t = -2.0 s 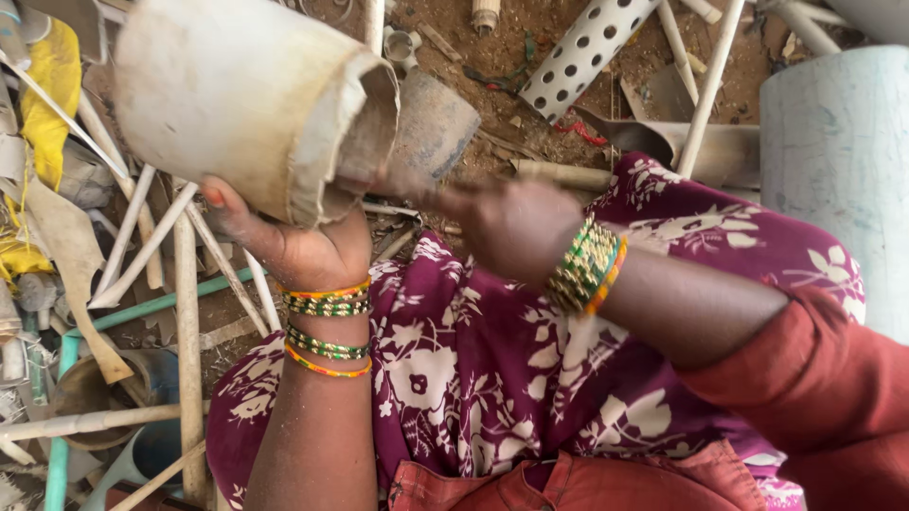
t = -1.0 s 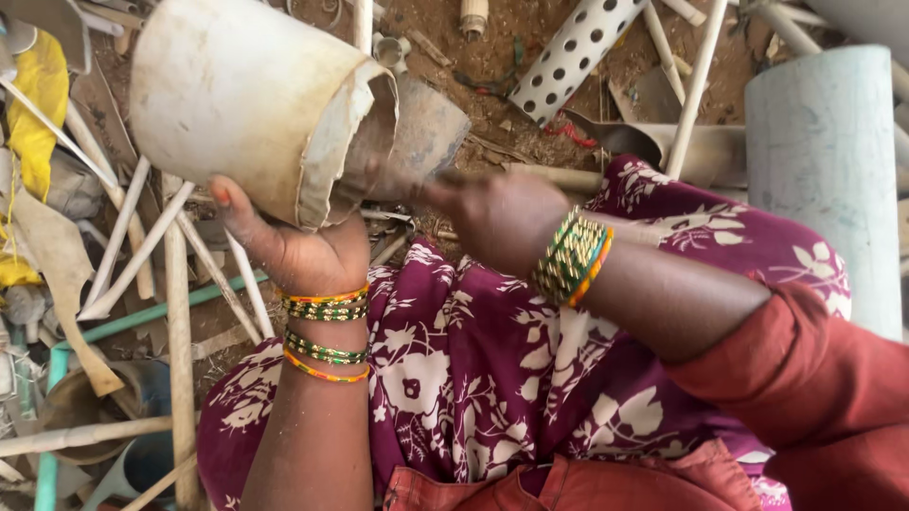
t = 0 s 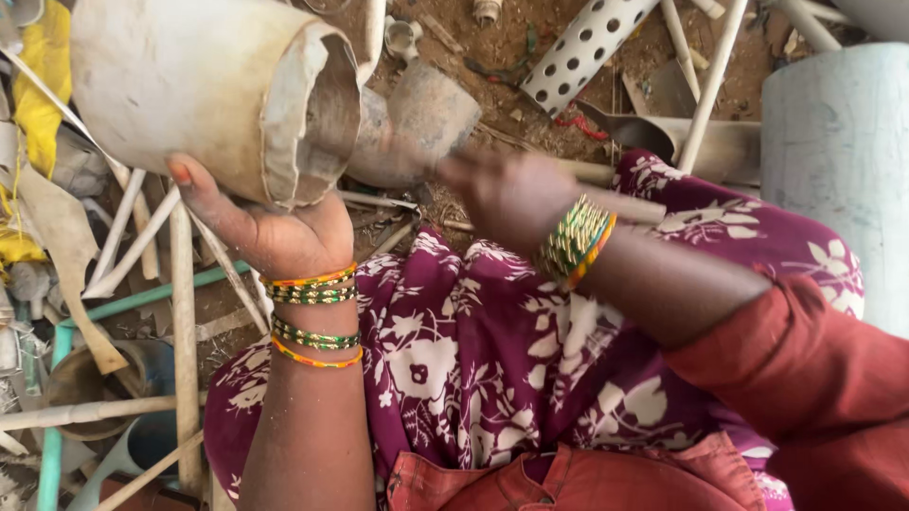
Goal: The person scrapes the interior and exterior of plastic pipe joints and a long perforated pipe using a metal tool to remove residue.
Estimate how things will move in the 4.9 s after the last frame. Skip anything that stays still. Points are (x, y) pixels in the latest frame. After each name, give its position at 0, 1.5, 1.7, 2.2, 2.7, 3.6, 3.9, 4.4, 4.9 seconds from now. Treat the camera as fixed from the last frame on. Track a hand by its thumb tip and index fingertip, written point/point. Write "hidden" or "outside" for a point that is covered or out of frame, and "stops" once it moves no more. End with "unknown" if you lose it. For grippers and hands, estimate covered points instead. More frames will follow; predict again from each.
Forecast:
off-white plastic pipe coupling: (216, 97) (384, 104) (434, 131) (468, 61) (449, 88) (416, 151) (336, 208) (278, 221) (308, 215)
red metal scraper blade with handle: (426, 159) (526, 49) (432, 128) (455, 72) (438, 111) (510, 151) (510, 216) (509, 220) (434, 259)
left hand: (182, 181)/(184, 100) (440, 170)/(299, 79) (466, 189)/(375, 93) (306, 118)/(236, 101) (299, 122)/(252, 104) (411, 227)/(321, 176) (296, 277)/(308, 199) (252, 281)/(277, 215) (275, 273)/(299, 216)
right hand: (465, 177)/(389, 136) (501, 108)/(509, 59) (469, 187)/(482, 162) (478, 111)/(487, 107) (467, 131)/(466, 128) (493, 144)/(492, 148) (508, 247)/(478, 209) (529, 245)/(487, 219) (475, 287)/(416, 244)

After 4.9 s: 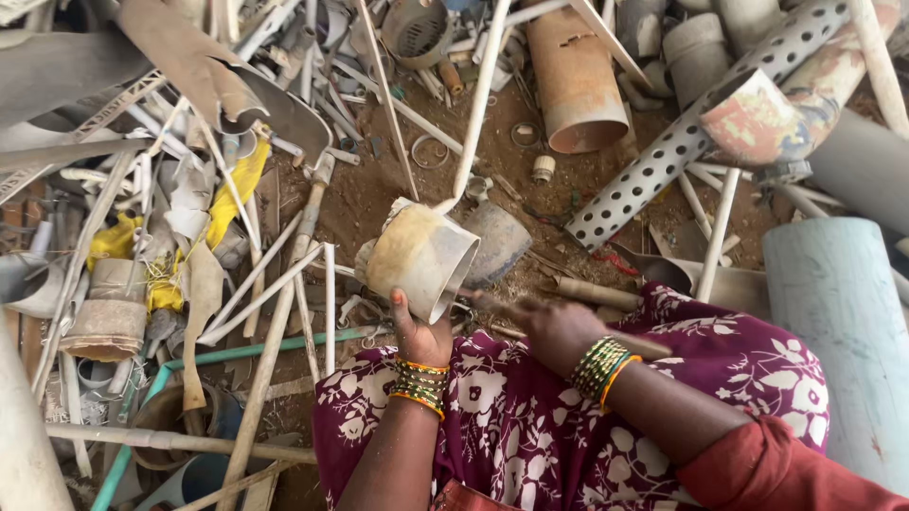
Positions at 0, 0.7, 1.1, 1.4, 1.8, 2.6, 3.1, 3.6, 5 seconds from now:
off-white plastic pipe coupling: (419, 260) (424, 262) (420, 255) (422, 256) (461, 249) (450, 238) (473, 279) stops
red metal scraper blade with handle: (504, 308) (511, 301) (506, 289) (511, 283) (511, 303) (541, 279) (553, 278) (517, 283) (513, 284)
left hand: (392, 293)/(407, 262) (399, 293)/(411, 264) (397, 294)/(409, 260) (404, 295)/(410, 261) (420, 283)/(423, 246) (437, 268)/(441, 273) (460, 290)/(459, 269) (495, 311)/(490, 288) (485, 327)/(493, 321)
right hand: (534, 335)/(491, 295) (530, 336)/(488, 279) (534, 327)/(486, 283) (534, 327)/(490, 275) (533, 325)/(503, 301) (546, 294)/(509, 262) (567, 291)/(530, 270) (535, 312)/(505, 275) (537, 296)/(507, 265)

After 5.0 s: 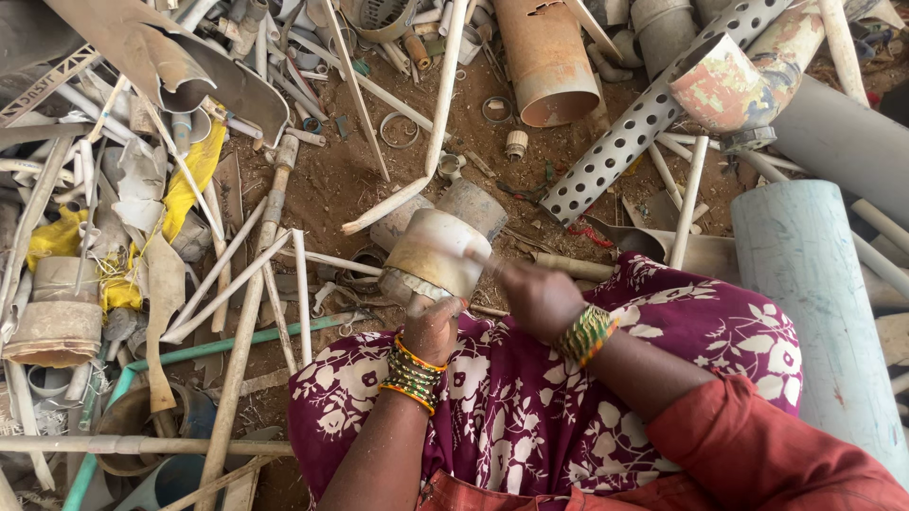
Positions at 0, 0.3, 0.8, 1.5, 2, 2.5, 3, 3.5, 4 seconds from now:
off-white plastic pipe coupling: (436, 261) (434, 258) (436, 258) (448, 240) (482, 242) (431, 251) (428, 259) (419, 263) (418, 259)
red metal scraper blade with handle: (483, 260) (485, 257) (451, 291) (478, 256) (528, 207) (567, 187) (540, 174) (614, 236) (616, 196)
left hand: (457, 305)/(465, 299) (456, 302)/(464, 298) (460, 305)/(466, 292) (476, 288)/(477, 270) (498, 290)/(496, 299) (454, 260)/(454, 260) (448, 264)/(442, 269) (438, 263)/(433, 261) (437, 258)/(437, 268)
right hand: (508, 270)/(475, 241) (507, 271)/(477, 238) (496, 280)/(458, 263) (494, 258)/(478, 219) (529, 256)/(535, 199) (562, 226)/(561, 193) (563, 199)/(556, 160) (635, 289)/(621, 283) (636, 205)/(641, 211)

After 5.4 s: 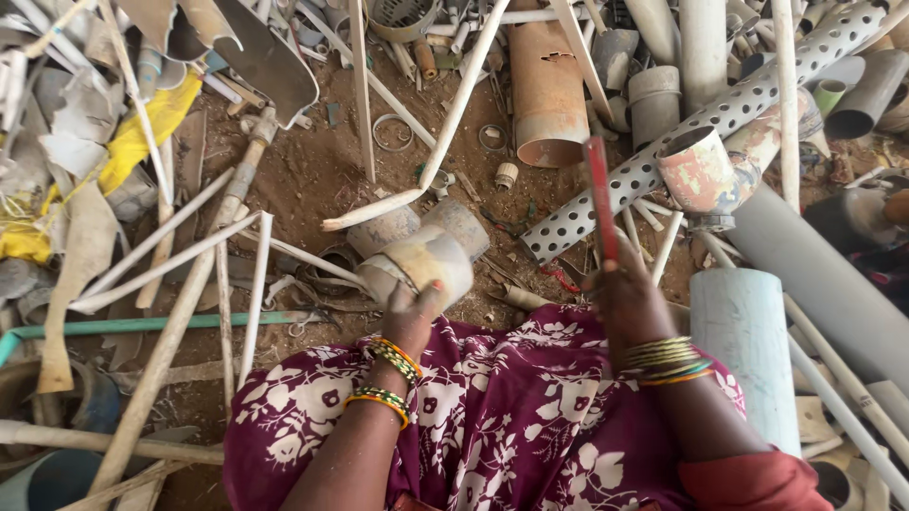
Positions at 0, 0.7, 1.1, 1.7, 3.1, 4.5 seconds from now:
off-white plastic pipe coupling: (418, 271) (427, 254) (426, 255) (466, 287) (448, 266) (454, 252)
red metal scraper blade with handle: (602, 210) (474, 243) (465, 287) (489, 249) (487, 227) (493, 279)
left hand: (436, 282)/(430, 271) (431, 292)/(434, 277) (437, 296)/(445, 280) (466, 296)/(461, 259) (477, 299)/(482, 284) (466, 309)/(471, 303)
right hand: (621, 264)/(615, 243) (509, 300)/(486, 253) (495, 319)/(474, 273) (525, 298)/(512, 265) (514, 292)/(512, 249) (513, 309)/(496, 262)

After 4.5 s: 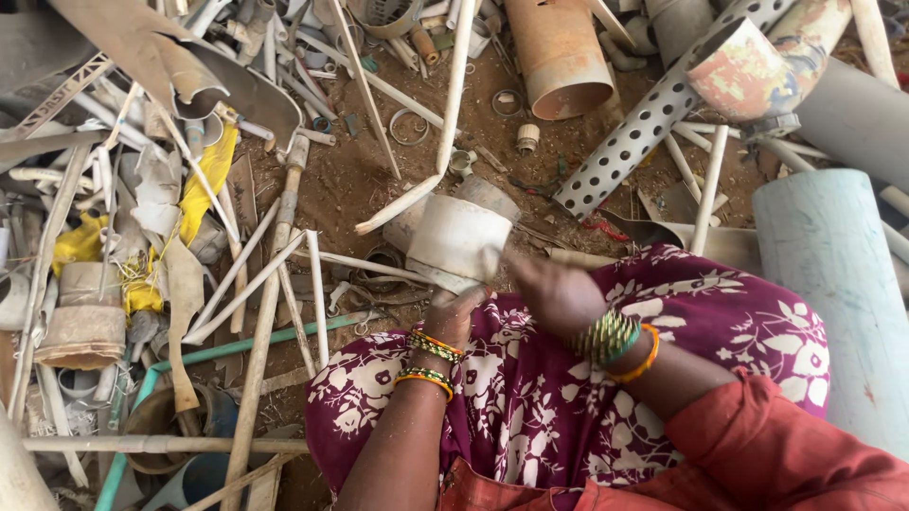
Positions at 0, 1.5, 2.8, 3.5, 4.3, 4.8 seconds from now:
off-white plastic pipe coupling: (459, 243) (459, 258) (475, 281) (466, 275) (445, 265) (455, 261)
red metal scraper blade with handle: (500, 258) (501, 219) (489, 236) (492, 230) (483, 236) (479, 229)
left hand: (485, 294)/(487, 287) (466, 281)/(459, 272) (470, 295)/(464, 272) (477, 289)/(462, 276) (467, 302)/(481, 285) (486, 296)/(484, 279)
right hand: (527, 283)/(498, 242) (532, 266)/(519, 226) (532, 278)/(497, 236) (520, 292)/(507, 231) (526, 289)/(498, 237) (525, 290)/(487, 253)

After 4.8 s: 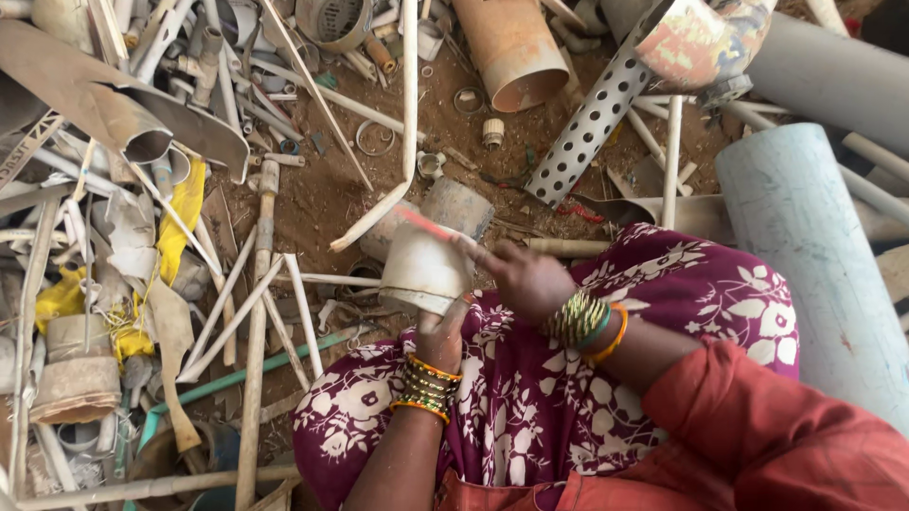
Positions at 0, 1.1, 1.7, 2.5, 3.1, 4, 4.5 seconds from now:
off-white plastic pipe coupling: (428, 268) (428, 272) (429, 263) (433, 270) (459, 281) (465, 275) (463, 274)
red metal scraper blade with handle: (445, 234) (423, 283) (431, 262) (457, 218) (455, 234) (459, 247) (467, 235)
left hand: (463, 298)/(460, 282) (456, 293)/(451, 275) (448, 301)/(458, 291) (424, 305)/(429, 264) (488, 307)/(498, 293) (513, 296)/(515, 290) (509, 295)/(494, 280)
right hand: (500, 287)/(455, 256) (497, 293)/(449, 271) (502, 293)/(448, 270) (503, 256)/(485, 218) (508, 267)/(474, 234) (500, 287)/(475, 259) (516, 266)/(490, 245)

